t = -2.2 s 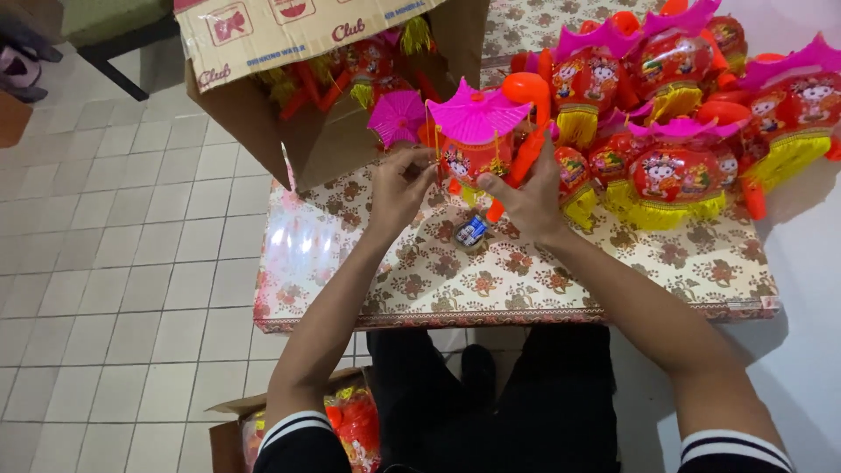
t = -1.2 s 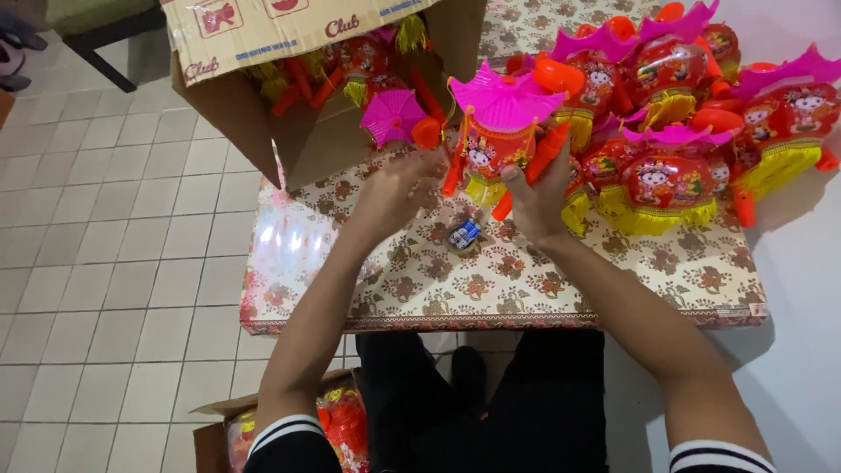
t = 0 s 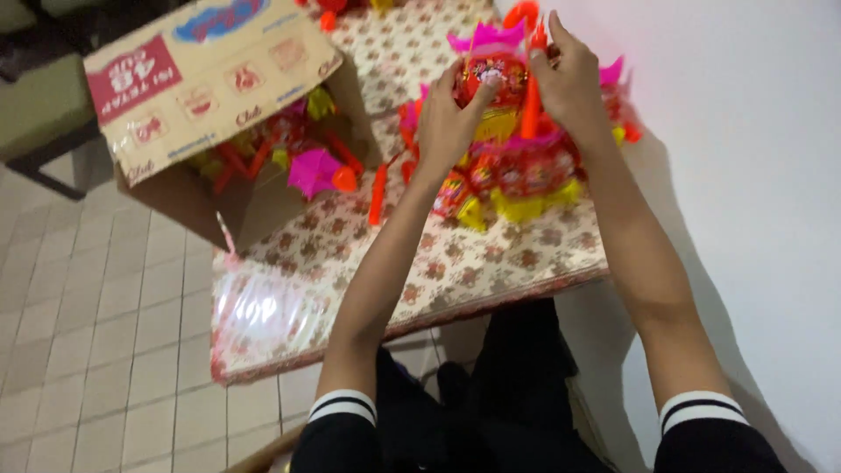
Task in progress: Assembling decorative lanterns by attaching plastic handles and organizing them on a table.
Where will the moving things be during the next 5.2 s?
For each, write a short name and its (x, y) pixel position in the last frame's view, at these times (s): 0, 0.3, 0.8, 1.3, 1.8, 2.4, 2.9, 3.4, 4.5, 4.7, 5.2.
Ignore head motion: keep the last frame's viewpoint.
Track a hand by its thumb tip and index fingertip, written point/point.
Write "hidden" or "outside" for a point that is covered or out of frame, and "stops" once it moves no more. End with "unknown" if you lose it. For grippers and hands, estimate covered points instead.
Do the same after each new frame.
red lantern with pink roof and orange handle: (495, 81) (505, 83) (455, 100) stops
small red lantern with pink roof: (311, 168) (311, 168) (311, 168) (311, 168) (302, 174) (265, 163) (243, 173) (240, 181) (247, 219) stops
orange plastic handle tube: hidden hidden hidden hidden hidden hidden hidden (322, 162) (356, 184) (370, 200) (358, 196)
left hand: (495, 85)/(461, 60) (501, 80)/(484, 109) (461, 97)/(439, 100) (332, 147)/(324, 152) (313, 197)/(314, 200) (315, 197)/(233, 160) (266, 185)/(220, 170) (247, 191)/(245, 190) (310, 195)/(296, 160) (364, 209)/(359, 199) (354, 204)/(347, 193)
right hand: (531, 48)/(554, 9) (523, 62)/(531, 46) (486, 73)/(494, 61) (359, 167)/(364, 156) (313, 199)/(314, 153) (288, 183)/(288, 145) (306, 207)/(291, 137) (321, 186)/(325, 157) (368, 184)/(366, 179) (362, 192)/(381, 196) (362, 201)/(363, 191)

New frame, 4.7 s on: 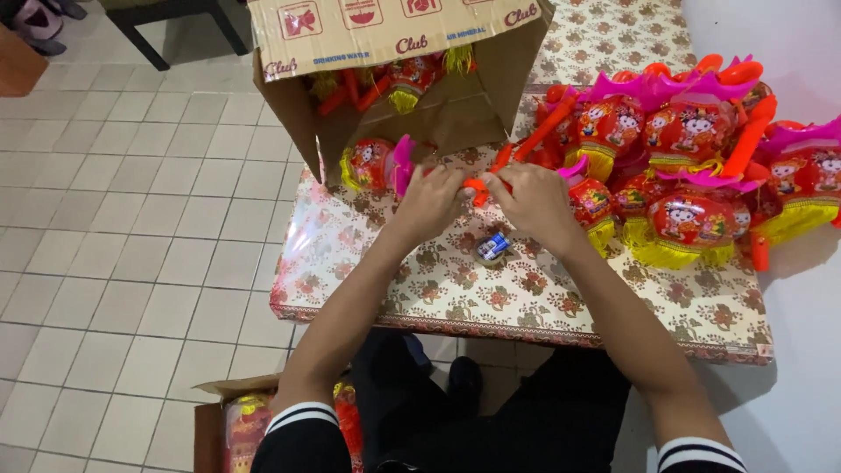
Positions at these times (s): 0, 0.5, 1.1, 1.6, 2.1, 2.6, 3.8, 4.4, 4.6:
blue and white battery: (490, 244) (490, 244) (490, 244) (490, 244) (490, 244) (490, 244) (504, 181) stops
left hand: (472, 194)/(468, 182) (466, 186)/(464, 172) (464, 185)/(461, 178) (463, 179)/(455, 184) (453, 169)/(442, 193) (485, 193)/(480, 152) (473, 187)/(478, 168) stops
right hand: (484, 178)/(496, 188) (477, 186)/(479, 175) (480, 199)/(480, 181) (479, 198)/(480, 182) (472, 190)/(474, 177) (482, 185)/(497, 168) (509, 195)/(510, 178) (509, 186)/(510, 172) (506, 188)/(508, 173)

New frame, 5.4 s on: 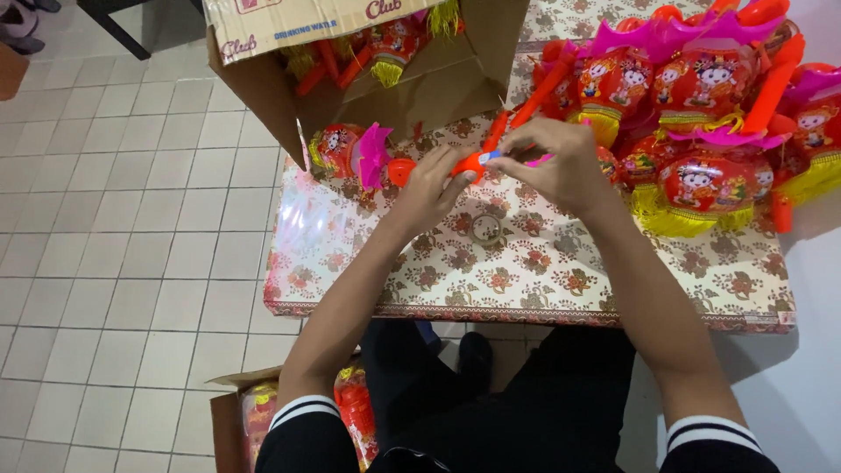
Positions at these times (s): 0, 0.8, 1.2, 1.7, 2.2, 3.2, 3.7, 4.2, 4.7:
orange plastic handle tube: (468, 164) (511, 127) (500, 150) (472, 171) (469, 166) (470, 163) (492, 157) (475, 164) (481, 177)
blue and white battery: (490, 158) (532, 97) hidden hidden hidden hidden hidden hidden hidden
left hand: (475, 173)/(481, 153) (412, 196)/(464, 180) (455, 196)/(453, 179) (462, 187)/(460, 166) (459, 177)/(462, 160) (463, 172)/(465, 156) (457, 166)/(459, 147) (457, 169)/(460, 151) (463, 179)/(465, 159)
right hand: (496, 160)/(504, 151) (526, 111)/(519, 103) (490, 140)/(487, 128) (469, 182)/(470, 164) (468, 173)/(474, 160) (481, 168)/(477, 153) (483, 169)/(488, 150) (488, 151)/(503, 185) (478, 159)/(478, 183)

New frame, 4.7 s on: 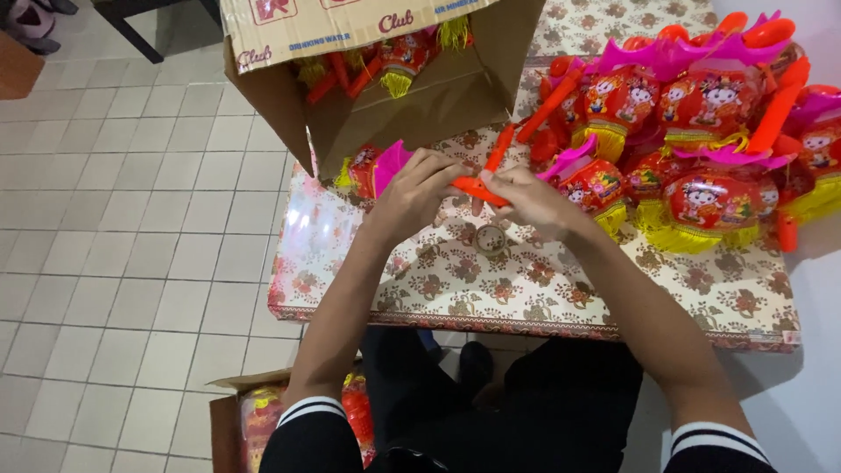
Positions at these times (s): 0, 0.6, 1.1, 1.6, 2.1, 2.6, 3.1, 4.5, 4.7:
small red lantern with pink roof: (373, 172) (407, 170) (419, 143) (446, 156) (434, 151) (428, 151) (376, 143) (362, 164) (362, 164)
orange plastic handle tube: (486, 192) (497, 145) (502, 133) (515, 135) (513, 142) (506, 140) (480, 162) (475, 176) (470, 176)
left hand: (468, 193)/(471, 173) (392, 149)/(388, 140) (436, 155)/(409, 133) (426, 158)/(427, 134) (393, 146)/(420, 147) (429, 152)/(416, 133) (369, 153)/(354, 117) (461, 183)/(457, 172) (462, 183)/(459, 168)
right hand: (484, 174)/(483, 197) (508, 130)/(490, 157) (506, 140)/(491, 129) (528, 133)/(502, 154) (519, 141)/(495, 141) (509, 144)/(488, 147) (483, 175)/(483, 163) (477, 195)/(473, 167) (475, 185)/(473, 172)

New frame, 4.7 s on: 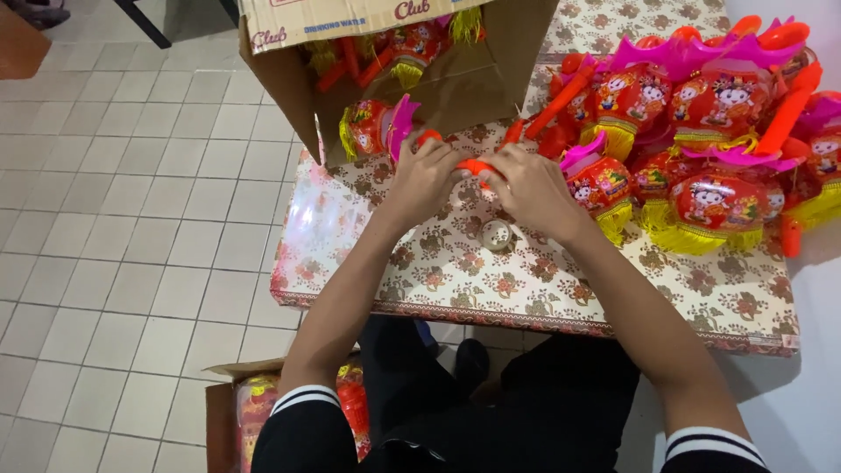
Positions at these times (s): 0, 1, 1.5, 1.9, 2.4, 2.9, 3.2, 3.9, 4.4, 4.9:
orange plastic handle tube: (480, 168) (479, 169) (483, 179) (480, 181) (477, 175) (496, 165) (482, 165) (471, 151) (463, 150) (456, 148)
blue and white battery: hidden hidden hidden hidden hidden (492, 152) (492, 153) (498, 234) stops
left hand: (471, 174)/(468, 160) (470, 171)/(465, 167) (465, 158)/(452, 181) (463, 159)/(449, 180) (459, 154)/(448, 177) (476, 183)/(472, 172) (485, 183)/(480, 170) (476, 165)/(470, 139) (455, 153)/(469, 145) (438, 164)/(476, 153)
right hand: (484, 176)/(482, 164) (479, 169)/(477, 165) (476, 188)/(473, 166) (469, 185)/(476, 171) (470, 181)/(471, 169) (482, 163)/(490, 148) (486, 159)/(489, 143) (495, 227)/(496, 220) (493, 159)/(480, 150) (489, 163)/(471, 160)

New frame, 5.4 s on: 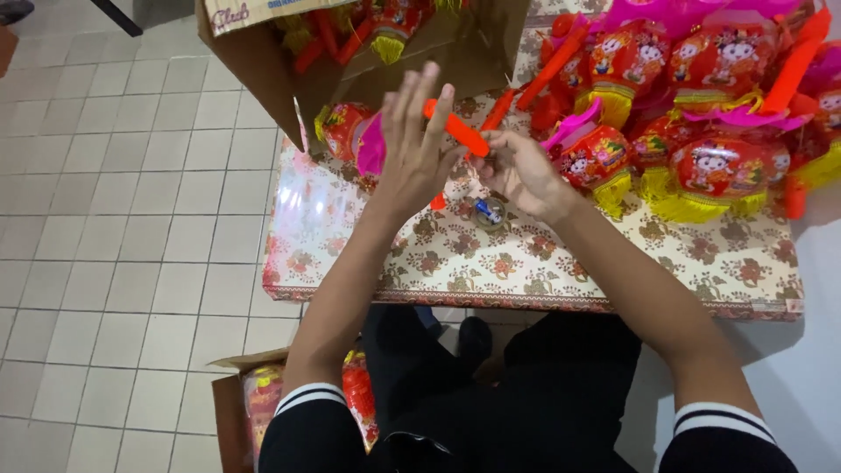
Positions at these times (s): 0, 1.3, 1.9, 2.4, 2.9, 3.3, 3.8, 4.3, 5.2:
orange plastic handle tube: (456, 127) (426, 93) (515, 120) (495, 136) (492, 147) (479, 140) (472, 147) (472, 150) (465, 142)
left hand: (469, 142)/(445, 90) (423, 110)/(412, 72) (475, 186)/(483, 119) (439, 202)/(426, 196) (432, 221)/(422, 195) (443, 136)/(451, 132) (448, 133)/(451, 117) (455, 139)/(456, 122) (435, 127)/(443, 120)
right hand: (491, 142)/(476, 140) (474, 205)/(479, 200) (499, 124)/(492, 109) (486, 158)/(487, 127) (489, 166)/(494, 154) (474, 150)/(475, 129) (475, 159)/(480, 143) (471, 164)/(470, 143) (472, 149)/(473, 139)

